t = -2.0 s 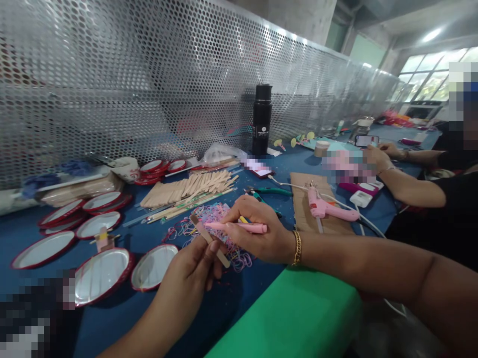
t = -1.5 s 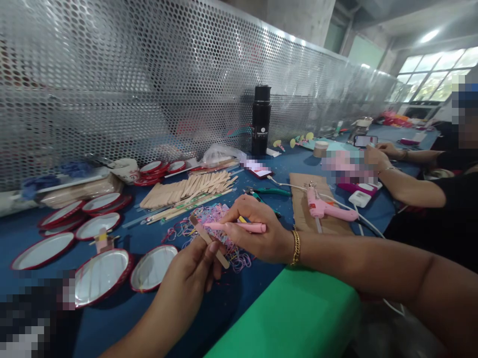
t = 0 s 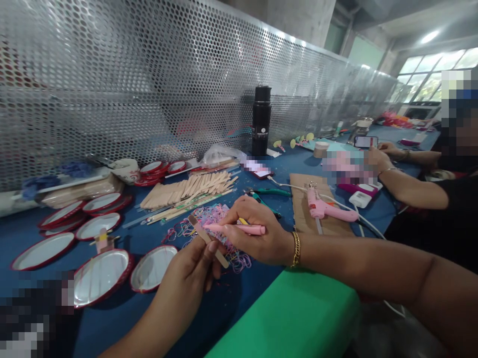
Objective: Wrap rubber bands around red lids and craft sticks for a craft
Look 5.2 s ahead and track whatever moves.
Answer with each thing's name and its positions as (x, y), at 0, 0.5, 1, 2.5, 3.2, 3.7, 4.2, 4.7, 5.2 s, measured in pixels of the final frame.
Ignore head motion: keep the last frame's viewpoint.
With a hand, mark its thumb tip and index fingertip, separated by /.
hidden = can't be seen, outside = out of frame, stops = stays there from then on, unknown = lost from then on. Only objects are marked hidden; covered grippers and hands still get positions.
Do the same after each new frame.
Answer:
pink marker pen: (235, 229) (235, 229) (234, 231) (235, 226) (233, 224) (246, 202) (243, 223) (236, 226) (231, 227)
left hand: (225, 240)/(221, 265) (224, 240)/(221, 265) (226, 240)/(221, 266) (224, 240)/(221, 263) (228, 238)/(222, 255) (227, 240)/(221, 258) (221, 237)/(217, 261) (228, 241)/(220, 263) (223, 243)/(219, 265)
right hand: (224, 228)/(226, 235) (225, 229)/(224, 233) (223, 232)/(222, 233) (225, 226)/(224, 232) (219, 224)/(211, 227) (230, 198)/(228, 203) (228, 219)/(225, 222) (225, 222)/(227, 227) (221, 225)/(221, 232)

